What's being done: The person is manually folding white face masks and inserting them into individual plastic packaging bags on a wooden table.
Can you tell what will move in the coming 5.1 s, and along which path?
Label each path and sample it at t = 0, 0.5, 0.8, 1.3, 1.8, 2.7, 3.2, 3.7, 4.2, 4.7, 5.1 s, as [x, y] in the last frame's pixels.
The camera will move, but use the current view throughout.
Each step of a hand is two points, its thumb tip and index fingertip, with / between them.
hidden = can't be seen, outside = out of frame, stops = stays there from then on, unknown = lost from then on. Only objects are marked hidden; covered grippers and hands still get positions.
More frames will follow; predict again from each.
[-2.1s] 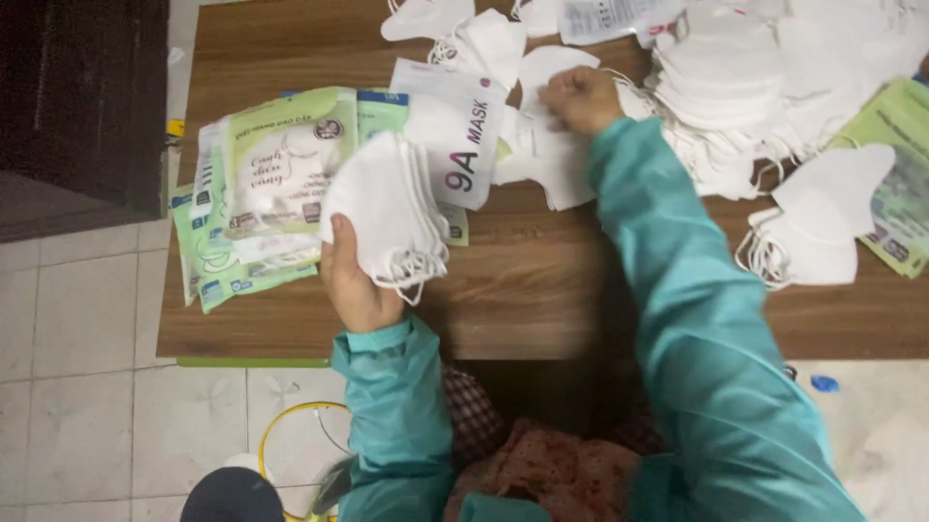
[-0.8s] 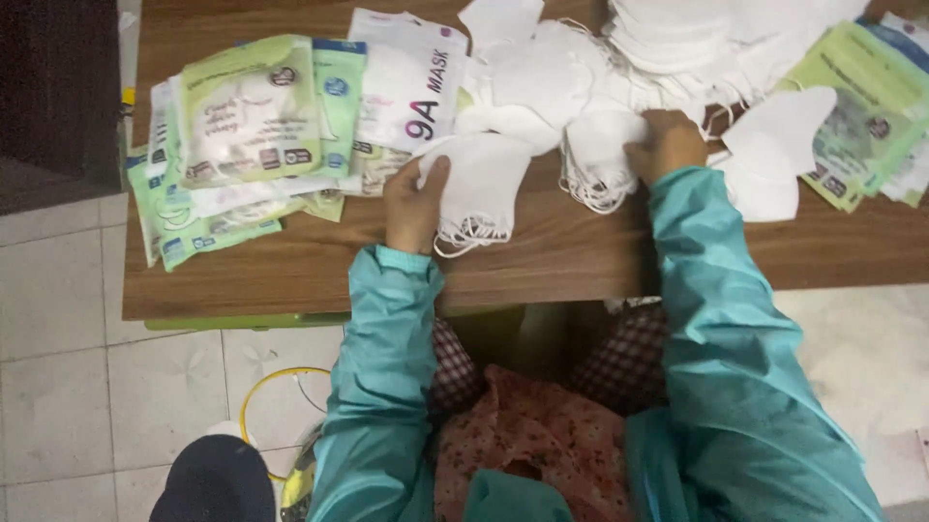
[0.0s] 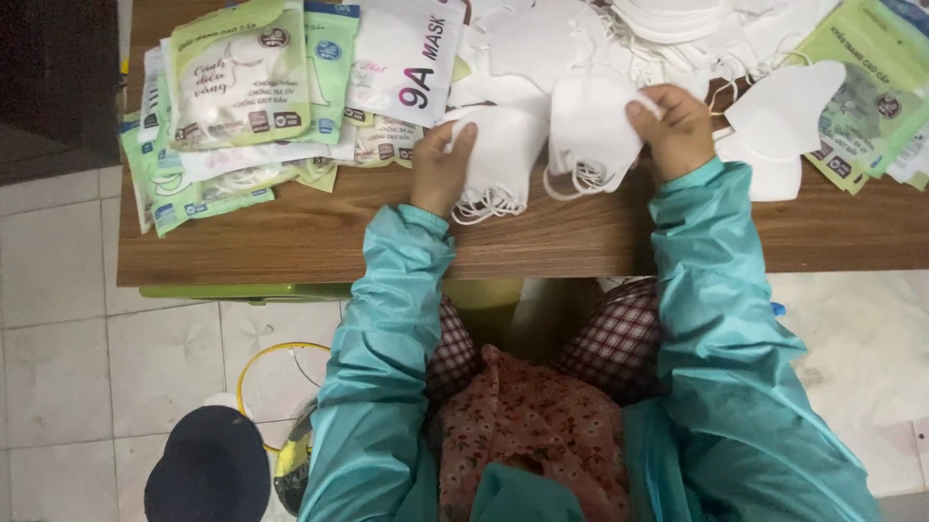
thick stack of white face masks: [496, 160] [514, 168] [506, 169] [499, 165] [499, 167] [499, 169] [504, 172] [513, 170] [517, 173] [525, 169] [526, 203]
left hand: [473, 127]/[481, 122] [490, 133]/[496, 134] [477, 137]/[486, 136] [470, 136]/[480, 136] [475, 140]/[483, 138] [479, 140]/[471, 140] [453, 116]/[487, 135] [469, 118]/[473, 126] [476, 131]/[476, 136] [548, 215]/[511, 119] [525, 179]/[513, 161]
right hand: [629, 103]/[635, 99] [556, 132]/[556, 130] [565, 127]/[559, 119] [611, 134]/[653, 82] [649, 92]/[648, 91] [551, 149]/[539, 107] [516, 186]/[520, 156] [516, 185]/[524, 143] [515, 198]/[529, 142] [520, 192]/[531, 156] [522, 188]/[526, 147]

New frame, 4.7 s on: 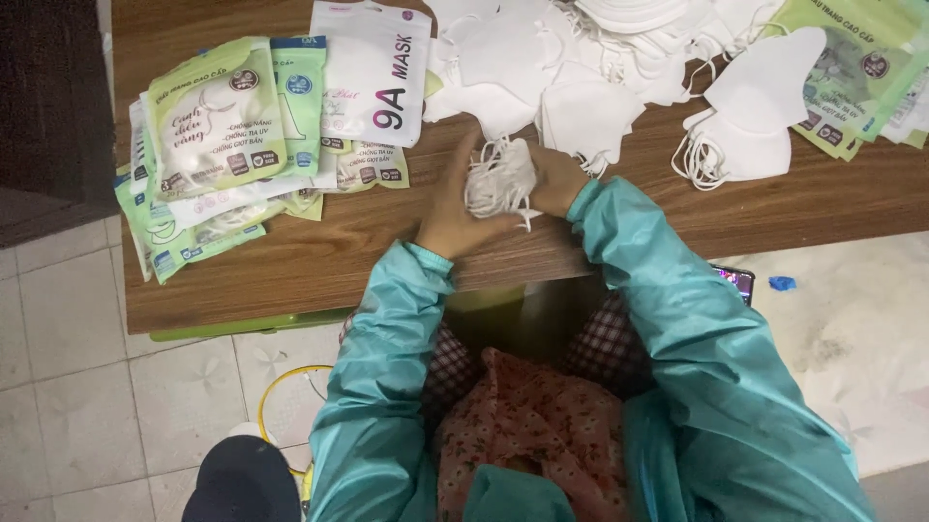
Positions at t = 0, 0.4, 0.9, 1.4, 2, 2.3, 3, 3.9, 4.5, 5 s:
thick stack of white face masks: [499, 178] [505, 211] [492, 184] [492, 185] [492, 185] [492, 186] [493, 187] [497, 189] stops
left hand: [525, 223]/[478, 131] [502, 188]/[489, 170] [462, 156]/[472, 164] stops
right hand: [499, 201]/[506, 163] [497, 199]/[499, 156] [531, 170]/[529, 134] [532, 166]/[525, 153] [529, 164]/[521, 152] [520, 175]/[522, 155] [524, 173]/[522, 160] [527, 162]/[539, 121] [527, 164]/[527, 144] [534, 161]/[529, 145]

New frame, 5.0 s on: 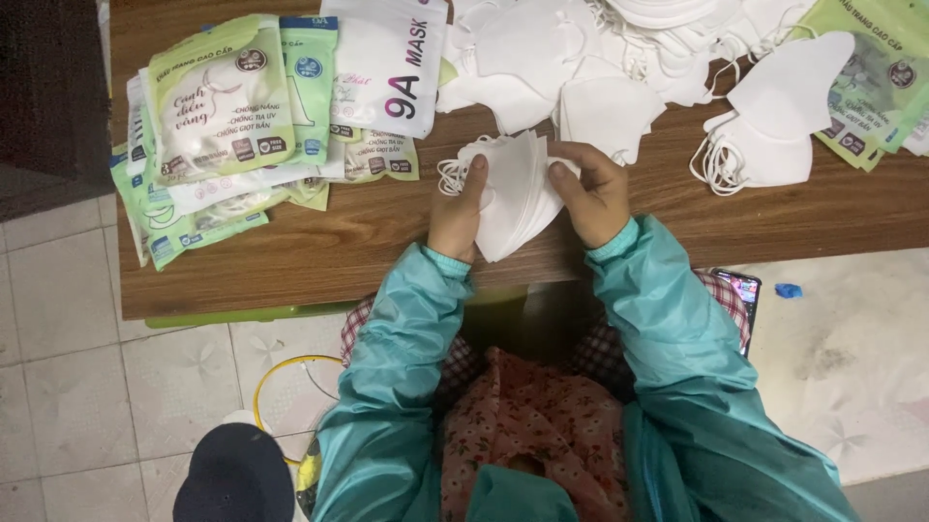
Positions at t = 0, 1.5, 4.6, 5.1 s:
thick stack of white face masks: [515, 193] [514, 195] [485, 140] [506, 144]
left hand: [483, 148]/[488, 157] [486, 150]/[491, 161] [485, 162]/[438, 146] [505, 172]/[471, 140]
right hand: [554, 162]/[550, 145] [535, 179]/[541, 153] [624, 138]/[608, 116] [629, 163]/[543, 139]

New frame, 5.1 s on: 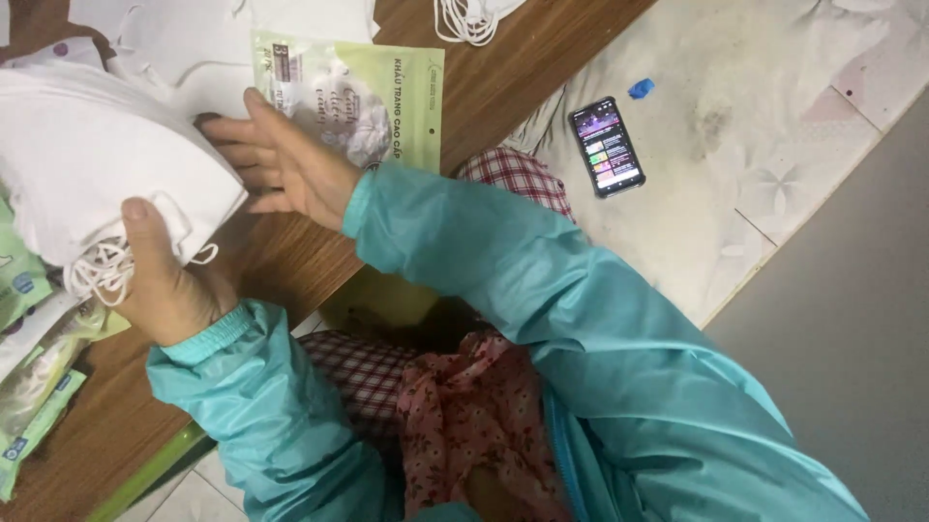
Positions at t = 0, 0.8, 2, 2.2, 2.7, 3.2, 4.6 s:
thick stack of white face masks: [123, 174] [436, 29] [350, 166] [348, 182] [346, 205] [291, 226] hidden
light green plastic mask bag: [351, 104] [351, 104] [278, 211] [274, 225] [207, 247] [283, 220] outside
left hand: [144, 203]/[80, 195] [426, 154]/[377, 118] [339, 172]/[347, 165] [279, 198]/[282, 182] [308, 207]/[284, 179] [389, 219]/[336, 198] outside
right hand: [246, 109]/[204, 136] [419, 42]/outside [348, 170]/[336, 133] [359, 171]/[339, 128] [346, 211]/[331, 187] [362, 223]/[362, 231] [393, 196]/[378, 190]

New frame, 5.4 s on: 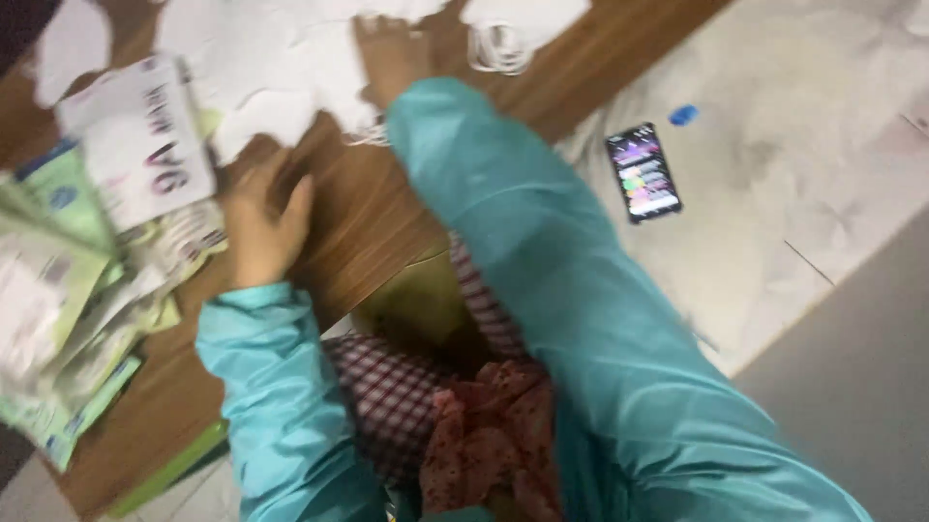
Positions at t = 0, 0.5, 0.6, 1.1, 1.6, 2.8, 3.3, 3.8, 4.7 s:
thin bunch of folded white masks: hidden [302, 99] [299, 93] [282, 141] [212, 155] [236, 157] [231, 159] [266, 206] [270, 175]
left hand: [303, 178]/[286, 148] [290, 141]/[266, 125] [291, 135]/[250, 118] [262, 135]/[253, 130] [169, 175]/[170, 164] [192, 170]/[193, 155] [188, 168]/[195, 157] [236, 188]/[224, 179] [219, 179]/[197, 143]
right hand: [367, 95]/[358, 19] [352, 77]/[330, 68] [317, 105]/[319, 73] [323, 125]/[288, 80] [354, 146]/[324, 112] [367, 134]/[347, 122] [317, 152]/[291, 133] [267, 185]/[262, 174] [351, 153]/[350, 119]

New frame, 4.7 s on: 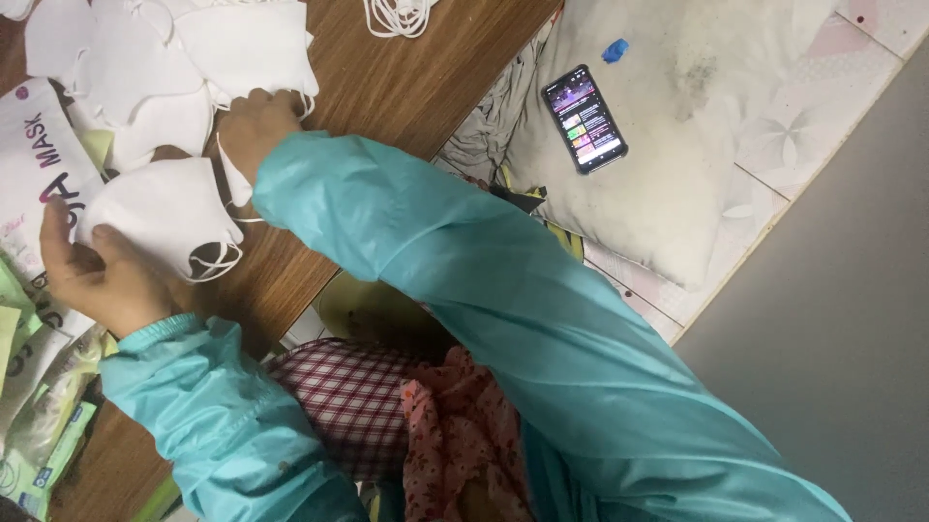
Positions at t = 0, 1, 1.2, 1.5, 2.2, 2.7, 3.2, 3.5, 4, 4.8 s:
small stack of white face masks: [250, 51] [250, 51] [250, 51] [250, 51] [250, 51] [250, 51] [250, 51] [250, 51] [261, 69] [261, 59]
thin bunch of folded white masks: [163, 215] [167, 213] [167, 213] [167, 214] [156, 218] [157, 216] [206, 237] [188, 214] [194, 210] [198, 203]
left hand: [99, 235]/[56, 202] [106, 234]/[102, 204] [107, 233]/[103, 203] [110, 234]/[107, 203] [105, 240]/[96, 208] [100, 240]/[93, 211] [157, 207]/[155, 218] [133, 211]/[134, 212] [141, 218]/[91, 192] [116, 197]/[144, 194]
right hand: [250, 170]/[240, 132] [237, 216]/[235, 146] [251, 219]/[243, 153] [270, 183]/[237, 135] [254, 133]/[228, 134] [182, 183]/[167, 171] [188, 210]/[189, 189] [251, 101]/[236, 86] [285, 107]/[270, 84] [189, 131]/[197, 124]

